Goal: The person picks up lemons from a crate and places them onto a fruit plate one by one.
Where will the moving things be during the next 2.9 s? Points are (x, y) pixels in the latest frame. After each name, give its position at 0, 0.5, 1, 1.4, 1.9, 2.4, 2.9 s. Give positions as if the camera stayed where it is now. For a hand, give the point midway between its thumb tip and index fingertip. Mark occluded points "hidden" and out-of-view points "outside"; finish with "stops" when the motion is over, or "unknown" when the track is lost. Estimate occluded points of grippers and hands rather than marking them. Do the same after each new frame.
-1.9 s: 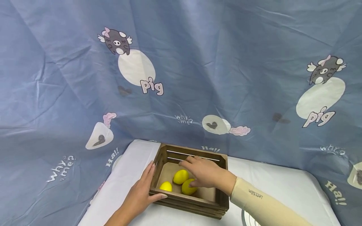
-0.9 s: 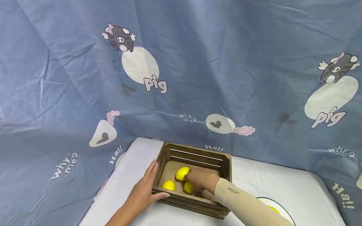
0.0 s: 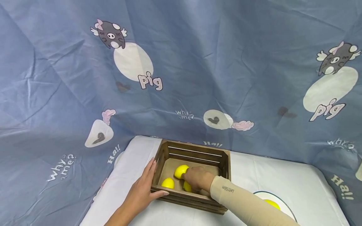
yellow lemon: (189, 186) (189, 184) (193, 182) (190, 178) (194, 169) (206, 168) (236, 171)
right hand: (188, 185) (186, 184) (189, 182) (186, 178) (188, 172) (199, 170) (227, 172)

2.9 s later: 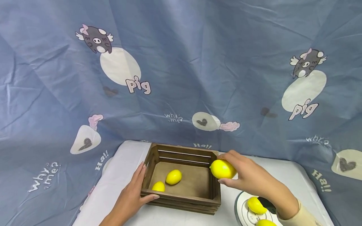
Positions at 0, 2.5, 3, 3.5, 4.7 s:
yellow lemon: (223, 169) hidden hidden (276, 214) (276, 214)

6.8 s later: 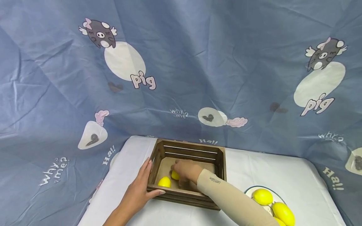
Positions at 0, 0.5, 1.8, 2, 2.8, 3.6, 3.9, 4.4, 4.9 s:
yellow lemon: (177, 175) (180, 177) (179, 172) (181, 170) (200, 168) (254, 188) (263, 200) (264, 209) (263, 208)
right hand: (173, 178) (176, 179) (175, 174) (176, 170) (196, 172) (242, 189) (251, 200) (255, 208) (254, 209)

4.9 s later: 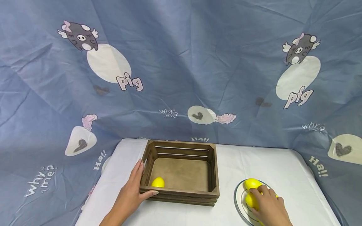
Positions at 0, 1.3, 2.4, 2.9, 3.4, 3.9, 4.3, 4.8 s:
right hand: (246, 202) (243, 188) (205, 165) (186, 165) (167, 169) (154, 179) (152, 184) (158, 185)

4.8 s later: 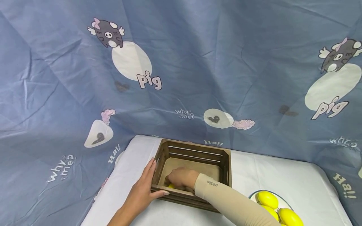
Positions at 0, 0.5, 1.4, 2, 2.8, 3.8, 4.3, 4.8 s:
yellow lemon: (172, 185) (175, 185) (183, 173) (228, 179) (279, 211) (264, 225) stops
right hand: (169, 185) (173, 185) (179, 175) (222, 180) (270, 204) (257, 224) (256, 224) unknown

